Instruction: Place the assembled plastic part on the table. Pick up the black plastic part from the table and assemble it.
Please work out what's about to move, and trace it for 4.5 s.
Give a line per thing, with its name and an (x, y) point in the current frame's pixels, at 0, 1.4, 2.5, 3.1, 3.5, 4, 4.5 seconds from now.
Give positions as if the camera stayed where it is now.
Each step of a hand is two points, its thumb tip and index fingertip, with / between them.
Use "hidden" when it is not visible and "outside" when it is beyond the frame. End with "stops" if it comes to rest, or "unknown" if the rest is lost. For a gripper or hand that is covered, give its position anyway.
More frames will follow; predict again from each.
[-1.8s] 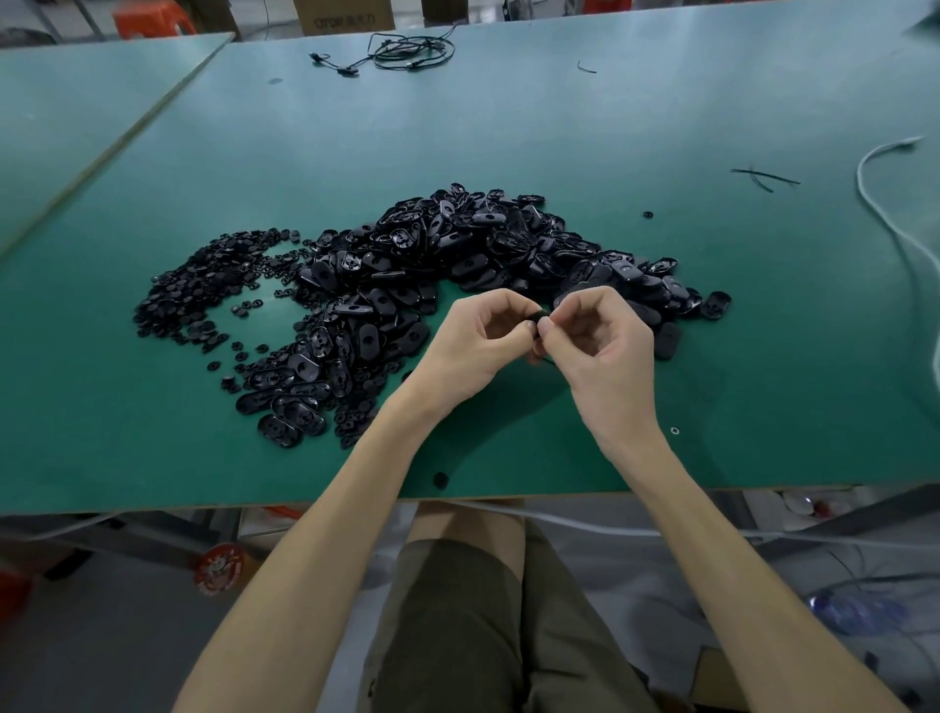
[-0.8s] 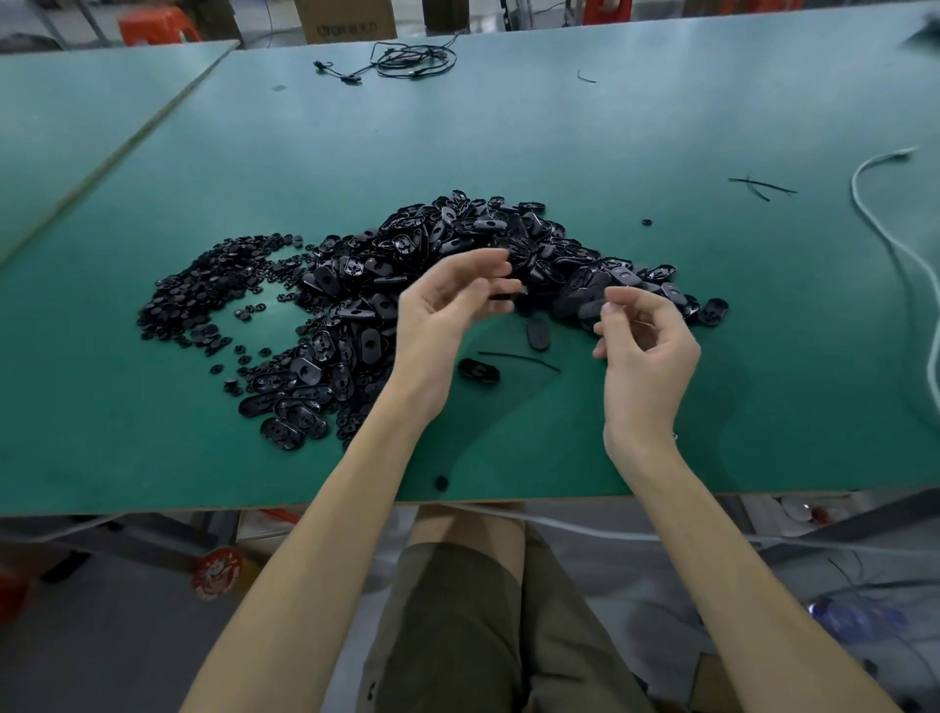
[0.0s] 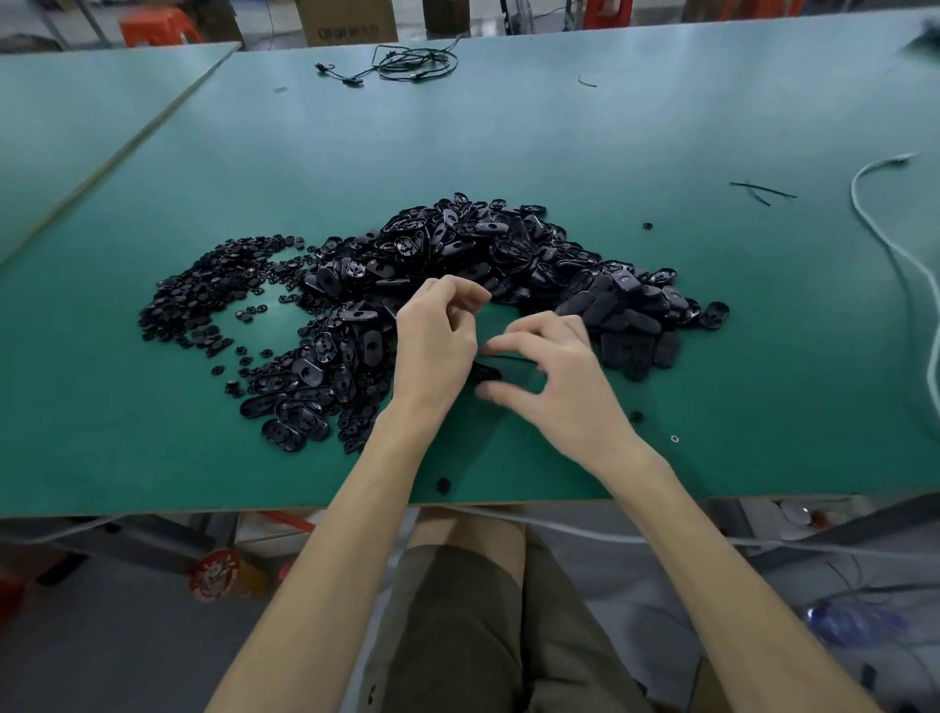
black oval plastic part: hidden (457, 268) (499, 296) (511, 300) (512, 301) (515, 301) (525, 310)
left hand: (448, 315)/(481, 302) (447, 270)/(457, 264) (492, 302)/(501, 278) (494, 311)/(504, 293) (493, 310)/(503, 295) (502, 312)/(511, 293) (519, 325)/(522, 303)
right hand: (480, 387)/(484, 353) (455, 432)/(469, 404) (525, 318)/(522, 312) (544, 309)/(525, 310) (543, 311)/(527, 306) (531, 316)/(536, 310) (534, 313)/(535, 307)

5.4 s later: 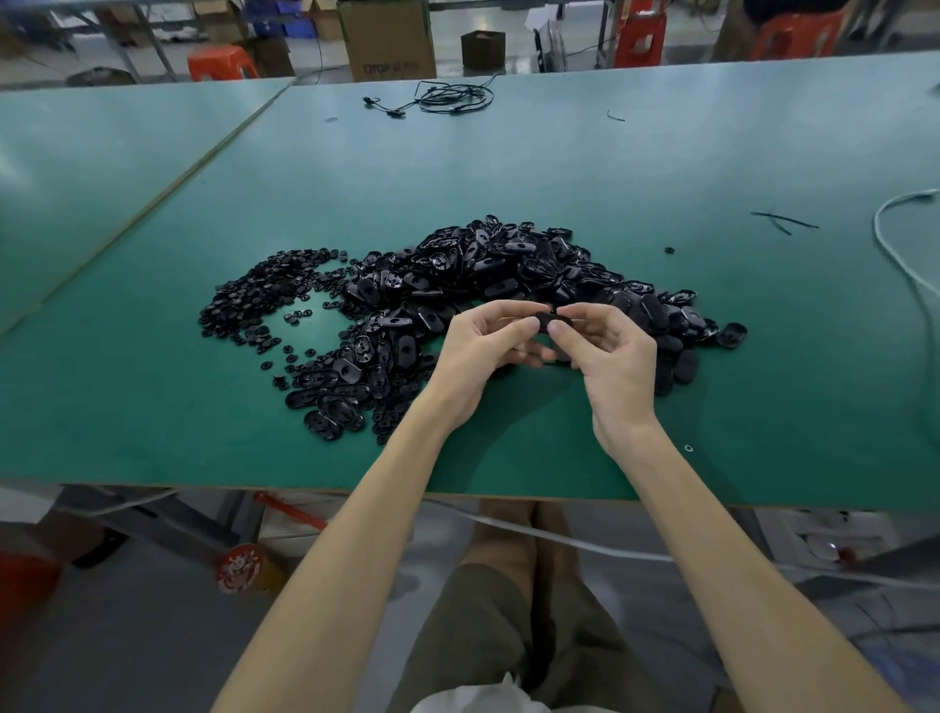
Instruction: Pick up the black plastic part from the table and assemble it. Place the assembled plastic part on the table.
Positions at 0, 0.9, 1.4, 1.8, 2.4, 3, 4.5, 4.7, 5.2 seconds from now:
left hand: (535, 327)/(544, 315) (546, 337)/(549, 326) (543, 342)/(548, 338) (536, 347)/(546, 343) (538, 332)/(544, 328) (534, 329)/(540, 319) (486, 344)/(515, 319) (506, 341)/(531, 326) (501, 345)/(531, 323)
right hand: (551, 327)/(562, 312) (558, 333)/(565, 312) (556, 329)/(567, 317) (550, 334)/(563, 322) (559, 330)/(550, 316) (565, 334)/(553, 321) (512, 357)/(516, 354) (536, 337)/(533, 344) (557, 322)/(555, 331)

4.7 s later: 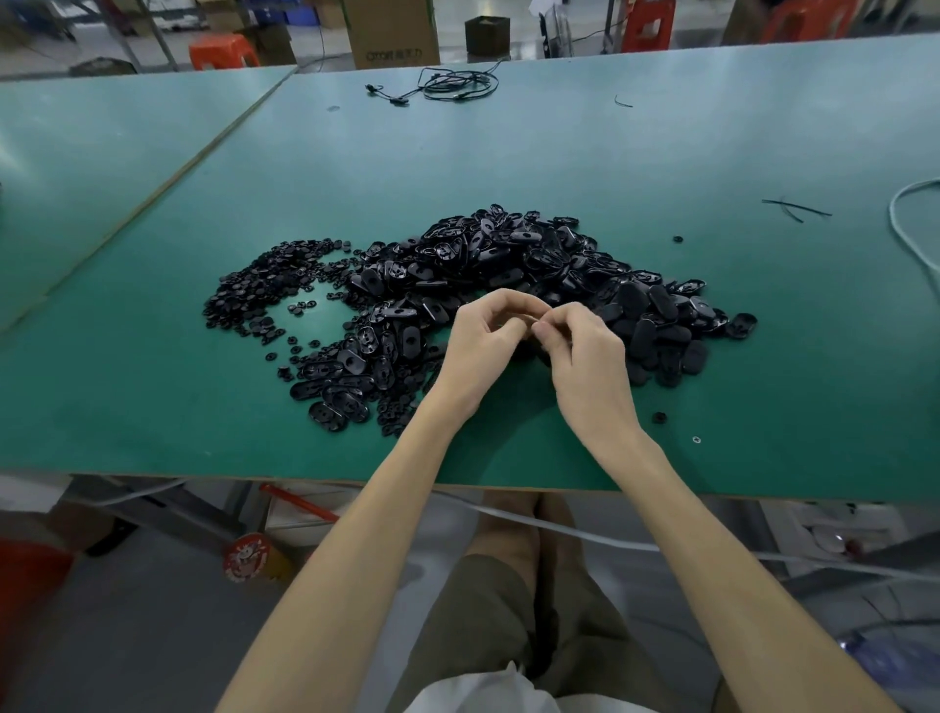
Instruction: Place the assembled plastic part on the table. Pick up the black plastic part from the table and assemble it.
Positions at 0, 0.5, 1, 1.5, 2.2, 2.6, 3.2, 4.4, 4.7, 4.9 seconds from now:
black oval plastic part: hidden (560, 330) (547, 314) (424, 262) (363, 286) (366, 293) (418, 284) (482, 320) stops
left hand: (512, 332)/(537, 316) (507, 335)/(537, 314) (531, 306)/(536, 306) (409, 256)/(421, 258) (348, 281)/(356, 283) (352, 285)/(363, 287) (408, 278)/(423, 277) (477, 336)/(479, 312) (471, 335)/(476, 313) (469, 339)/(478, 312)
right hand: (542, 328)/(538, 334) (563, 312)/(561, 321) (537, 325)/(557, 309) (452, 373)/(465, 327) (397, 367)/(394, 322) (428, 360)/(424, 320) (457, 383)/(460, 330) (492, 349)/(500, 346) (508, 336)/(498, 331) (518, 328)/(506, 308)

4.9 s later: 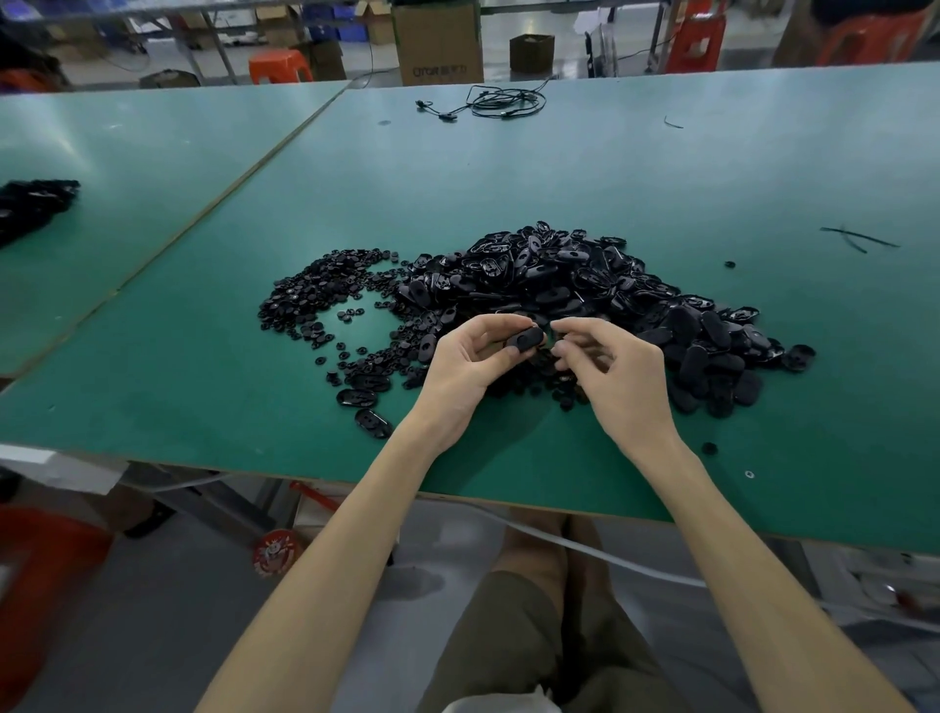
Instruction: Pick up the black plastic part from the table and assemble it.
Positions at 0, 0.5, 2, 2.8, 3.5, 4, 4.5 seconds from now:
black oval plastic part: (527, 338) (527, 340) (534, 336) (547, 354) stops
left hand: (514, 356)/(525, 329) (518, 354)/(527, 334) (521, 344)/(534, 329) (539, 359)/(537, 356) stops
right hand: (565, 347)/(555, 327) (566, 339)/(568, 336) (561, 347)/(560, 340) (552, 355)/(554, 348) (550, 356)/(563, 345) (550, 354)/(555, 350) (556, 352)/(553, 348)

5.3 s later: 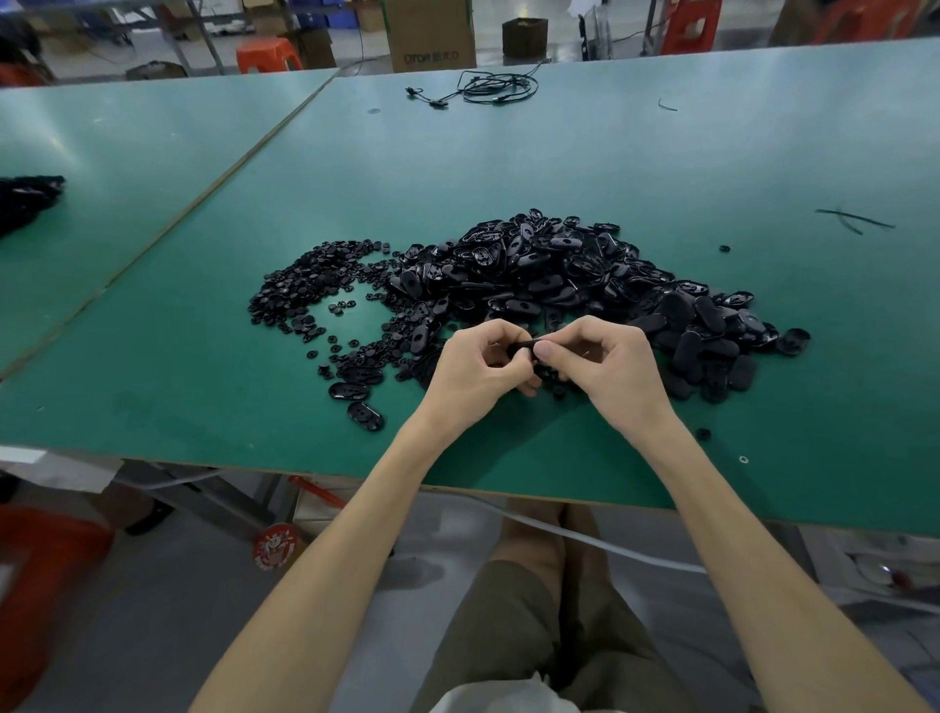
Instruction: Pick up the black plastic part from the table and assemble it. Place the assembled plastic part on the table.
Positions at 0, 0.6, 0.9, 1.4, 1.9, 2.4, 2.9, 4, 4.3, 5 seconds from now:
black oval plastic part: (524, 350) (545, 334) (624, 301) hidden hidden hidden hidden hidden hidden hidden
black oval plastic part: hidden hidden hidden (523, 330) (492, 313) (526, 334) (532, 332) (538, 327) (536, 336) (539, 336)
left hand: (526, 356)/(532, 353) (521, 337)/(527, 324) (518, 351)/(530, 330) (506, 324)/(510, 334) (478, 316)/(480, 313) (510, 340)/(520, 319) (516, 337)/(518, 321) (520, 336)/(524, 329) (535, 349)/(533, 329) (536, 352)/(532, 337)
right hand: (536, 351)/(539, 347) (559, 333)/(547, 318) (644, 307)/(635, 287) (607, 309)/(609, 292) (526, 374)/(530, 367) (554, 336)/(556, 332) (562, 331)/(548, 315) (559, 333)/(556, 324) (553, 339)/(547, 333) (552, 340)/(552, 334)

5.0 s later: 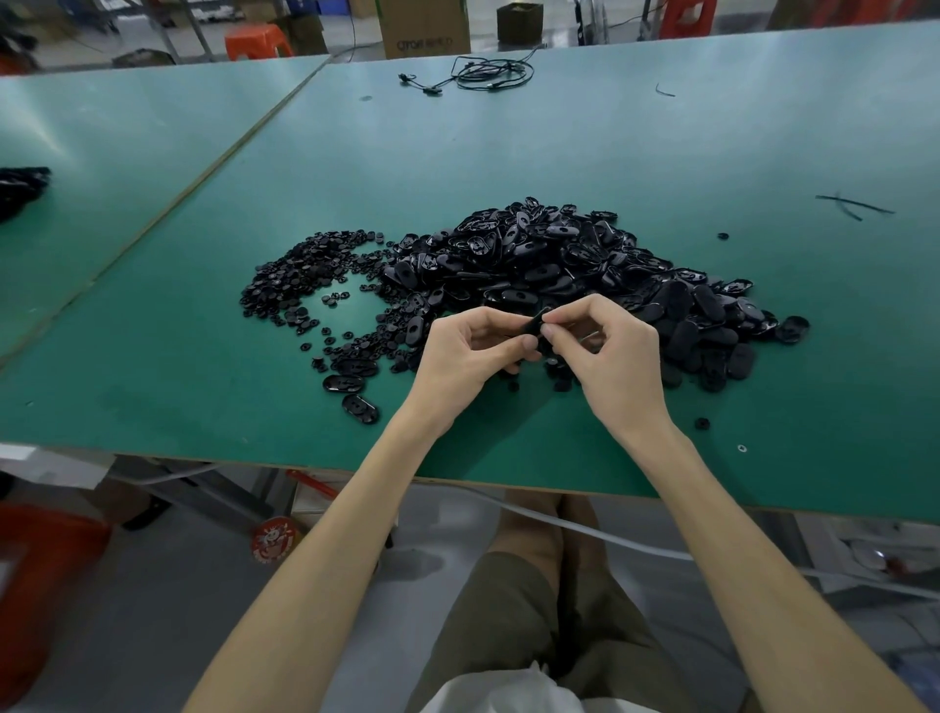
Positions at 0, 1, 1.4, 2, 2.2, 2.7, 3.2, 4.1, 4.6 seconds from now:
black oval plastic part: (536, 326) (532, 320) (528, 329) (520, 336) (529, 328) (558, 302) hidden hidden hidden
black oval plastic part: hidden hidden hidden hidden hidden hidden hidden (489, 336) (487, 314)
left hand: (533, 342)/(529, 327) (519, 331)/(521, 327) (515, 342)/(519, 339) (513, 341)/(517, 340) (520, 334)/(522, 329) (502, 322)/(507, 303) (527, 341)/(521, 315) (512, 327)/(520, 324) (483, 306)/(487, 311)
right hand: (549, 330)/(549, 324) (542, 330)/(532, 300) (541, 337)/(530, 309) (540, 340)/(526, 334) (548, 332)/(533, 329) (586, 305)/(569, 291) (620, 304)/(620, 279) (537, 348)/(543, 337) (532, 343)/(540, 321)

